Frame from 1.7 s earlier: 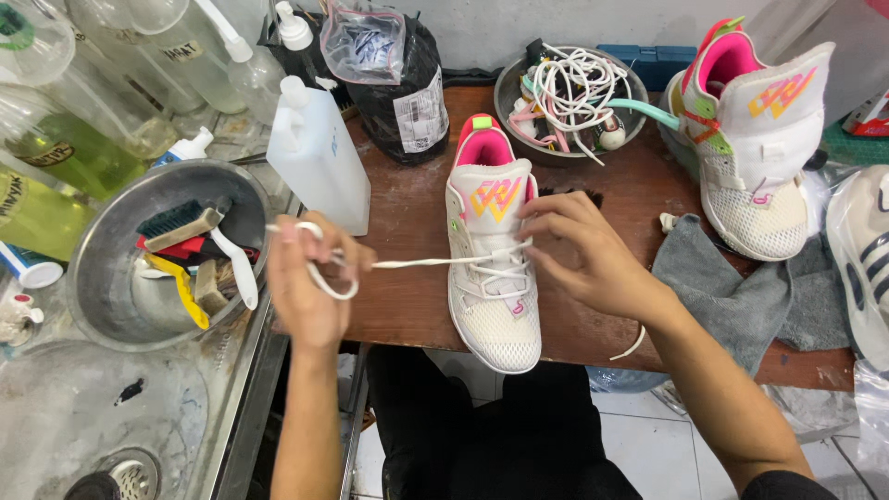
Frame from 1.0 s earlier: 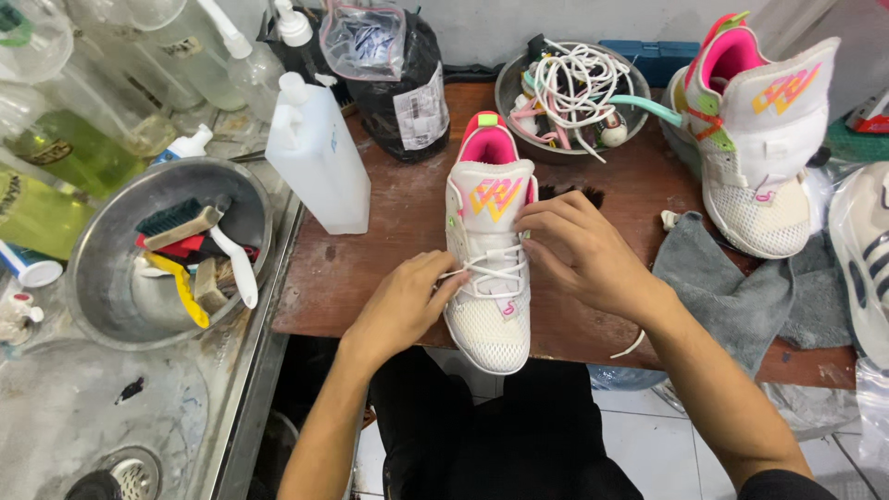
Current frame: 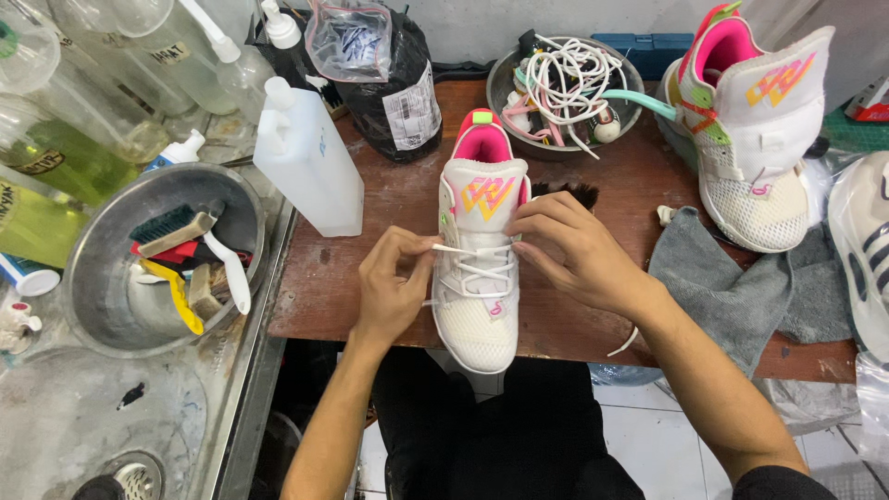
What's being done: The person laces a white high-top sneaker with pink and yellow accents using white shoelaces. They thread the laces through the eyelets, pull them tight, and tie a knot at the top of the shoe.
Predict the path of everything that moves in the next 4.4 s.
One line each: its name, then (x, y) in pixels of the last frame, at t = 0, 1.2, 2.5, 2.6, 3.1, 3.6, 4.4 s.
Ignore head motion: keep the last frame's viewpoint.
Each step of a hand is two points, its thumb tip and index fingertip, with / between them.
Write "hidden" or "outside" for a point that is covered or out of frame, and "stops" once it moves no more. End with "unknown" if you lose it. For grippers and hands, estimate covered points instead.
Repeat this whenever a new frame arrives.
white high-top sneaker with pink and yellow accents: (479, 247) (457, 248) (451, 253) (452, 253) (453, 254) (460, 255) (467, 257)
white shoelace: (472, 264) (447, 277) (434, 281) (434, 282) (443, 281) (452, 283) (468, 280)
left hand: (432, 249)/(430, 253) (380, 224)/(382, 203) (426, 258)/(429, 250) (425, 256)/(429, 247) (428, 252)/(428, 235) (436, 257)/(443, 241) (440, 264)/(448, 237)
right hand: (514, 245)/(506, 236) (460, 309)/(453, 302) (453, 247)/(450, 241) (454, 246)/(451, 241) (457, 254)/(449, 244) (461, 252)/(457, 244) (482, 316)/(490, 304)

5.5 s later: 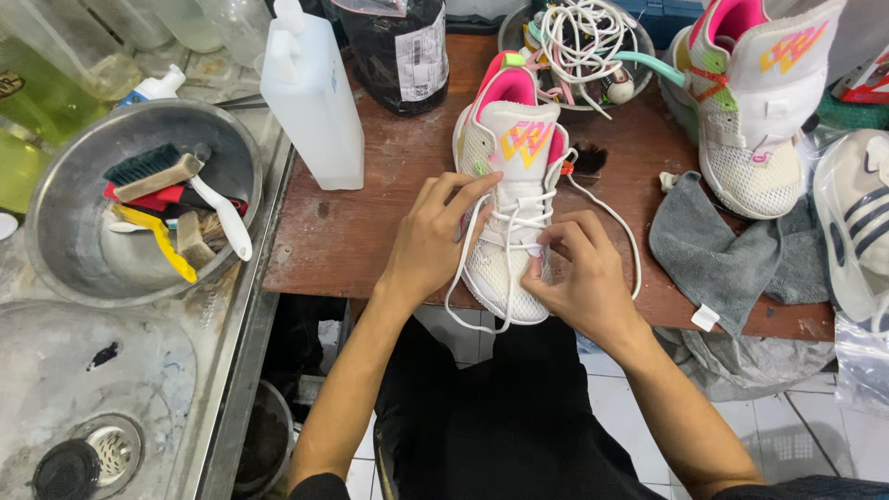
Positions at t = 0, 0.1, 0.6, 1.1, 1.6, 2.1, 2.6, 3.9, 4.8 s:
white high-top sneaker with pink and yellow accents: (510, 197) (511, 197) (502, 195) (503, 194) (516, 190) (525, 193) stops
white shoelace: (511, 225) (513, 225) (503, 223) (507, 221) (526, 209) (587, 191) (534, 213) (579, 206) (526, 217)
left hand: (488, 210)/(500, 180) (489, 210)/(501, 178) (478, 211)/(487, 183) (452, 210)/(486, 178) (521, 225)/(502, 177) (559, 223)/(545, 206) (550, 218)/(536, 215) (556, 232)/(544, 208) (518, 218)/(503, 202)
right hand: (536, 259)/(546, 241) (537, 260)/(545, 242) (528, 264)/(532, 248) (537, 203)/(538, 194) (588, 181)/(592, 162) (624, 143)/(575, 157) (560, 218)/(559, 205) (645, 206)/(642, 238) (547, 219)/(548, 201)

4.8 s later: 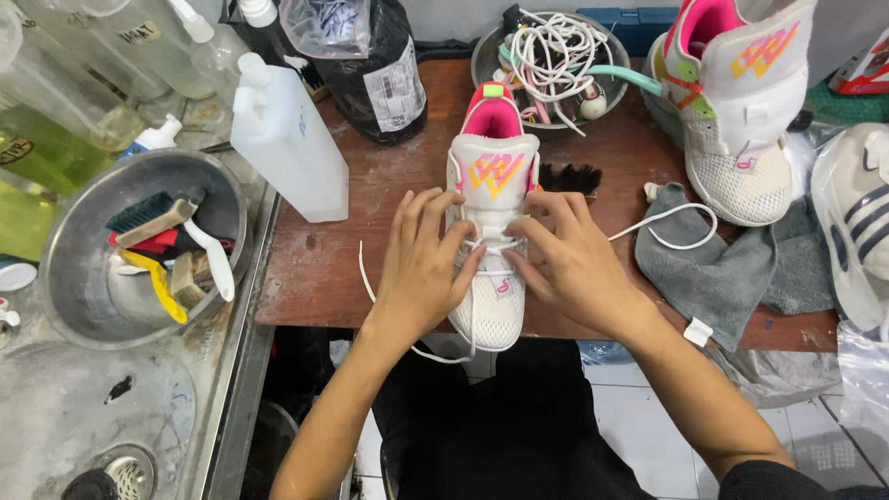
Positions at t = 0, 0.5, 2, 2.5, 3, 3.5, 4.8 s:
white shoelace: (492, 246) (491, 245) (417, 239) (392, 266) (483, 247) (508, 234) (480, 260)
left hand: (484, 247)/(468, 233) (491, 254)/(470, 244) (236, 275)/(268, 282) outside/(32, 404) (467, 240)/(473, 209) (490, 252)/(495, 225) (462, 258)/(453, 247)
right hand: (511, 248)/(510, 231) (509, 252)/(512, 227) (489, 250)/(499, 227) (496, 250)/(498, 239) (507, 233)/(506, 231) (557, 234)/(554, 204) (508, 249)/(511, 245)

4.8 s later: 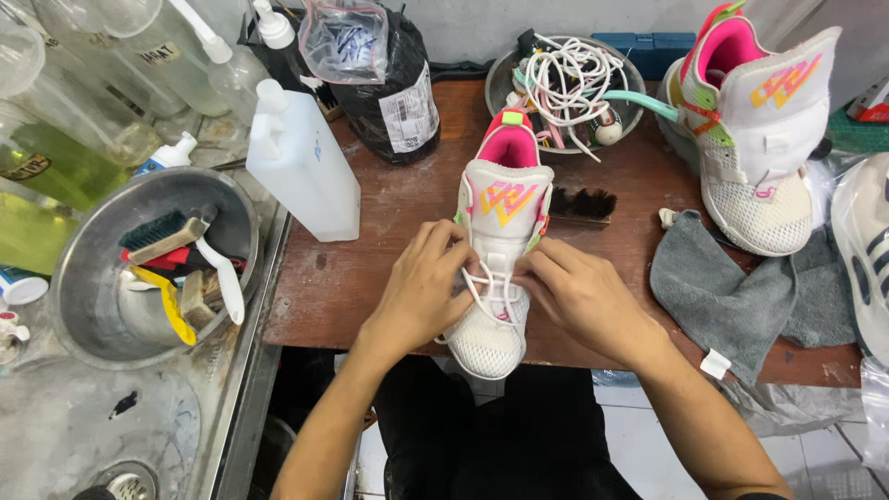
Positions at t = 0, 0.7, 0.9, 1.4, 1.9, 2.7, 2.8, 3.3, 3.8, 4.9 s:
white high-top sneaker with pink and yellow accents: (497, 247) (499, 246) (497, 248) (495, 249) (489, 220) (485, 221) (485, 220) (494, 221) stops
white shoelace: (493, 289) (498, 287) (486, 289) (480, 290) (492, 262) (475, 258) (473, 257) (477, 252) (486, 248) (502, 250)
left hand: (474, 286)/(466, 274) (480, 280)/(481, 289) (480, 289)/(469, 280) (453, 292)/(460, 271) (484, 253)/(462, 238) (403, 228)/(409, 224) (430, 230)/(441, 238) (401, 224)/(404, 244) (422, 225)/(432, 250) (482, 249)/(459, 233)
right hand: (522, 279)/(525, 275) (517, 279)/(519, 272) (519, 284)/(524, 277) (526, 293)/(531, 277) (516, 244)/(521, 232) (520, 241)/(515, 236) (522, 242)/(517, 236) (528, 247)/(525, 232) stops

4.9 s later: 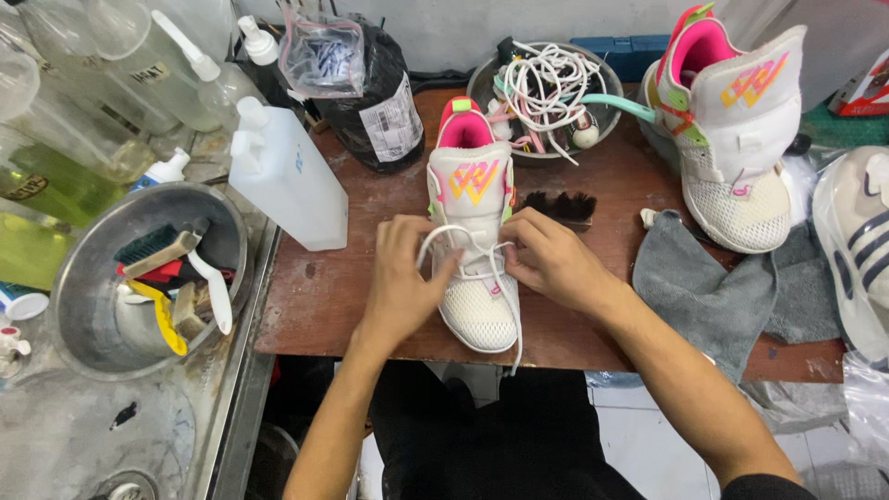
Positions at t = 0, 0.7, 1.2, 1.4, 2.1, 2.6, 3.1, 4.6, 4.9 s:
white shoelace: (479, 256) (488, 265) (494, 262) (502, 249) (503, 248) (512, 252) (479, 261) (456, 285) (459, 307)
left hand: (459, 255)/(436, 240) (490, 286)/(485, 238) (492, 285)/(485, 238) (492, 285)/(481, 240) (491, 283)/(483, 240) (492, 285)/(483, 240) (440, 266)/(451, 254) (464, 343)/(469, 328) (476, 359)/(471, 359)
right hand: (506, 246)/(497, 239) (511, 254)/(498, 239) (527, 257)/(534, 267) (552, 219)/(565, 253) (539, 229)/(548, 221) (578, 186)/(587, 217) (553, 280)/(545, 211) (500, 294)/(493, 295) (502, 363)/(494, 355)

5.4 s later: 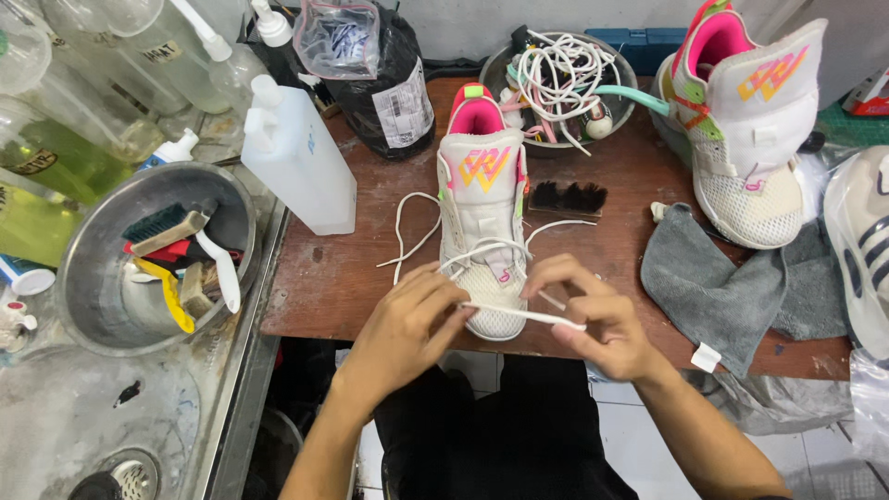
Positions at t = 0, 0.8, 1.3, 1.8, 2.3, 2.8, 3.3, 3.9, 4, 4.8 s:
white shoelace: (500, 306) (532, 315) (528, 283) (514, 272) (512, 260) (504, 258) (500, 257) (497, 258) (498, 257) (437, 256)
left hand: (474, 308)/(464, 303) (495, 321)/(498, 307) (501, 288)/(507, 274) (498, 278)/(508, 267) (487, 281)/(478, 270) (489, 289)/(482, 271) (490, 290)/(480, 269) (486, 285)/(479, 269) (485, 281)/(478, 272) (330, 261)/(322, 251)
right hand: (555, 330)/(570, 342) (635, 347)/(617, 349) (606, 252)/(592, 210) (512, 289)/(499, 262) (530, 266)/(522, 261) (517, 267)/(512, 263) (516, 265)/(508, 266) (515, 267)/(503, 270) (515, 264)/(503, 267) (505, 260)/(491, 249)

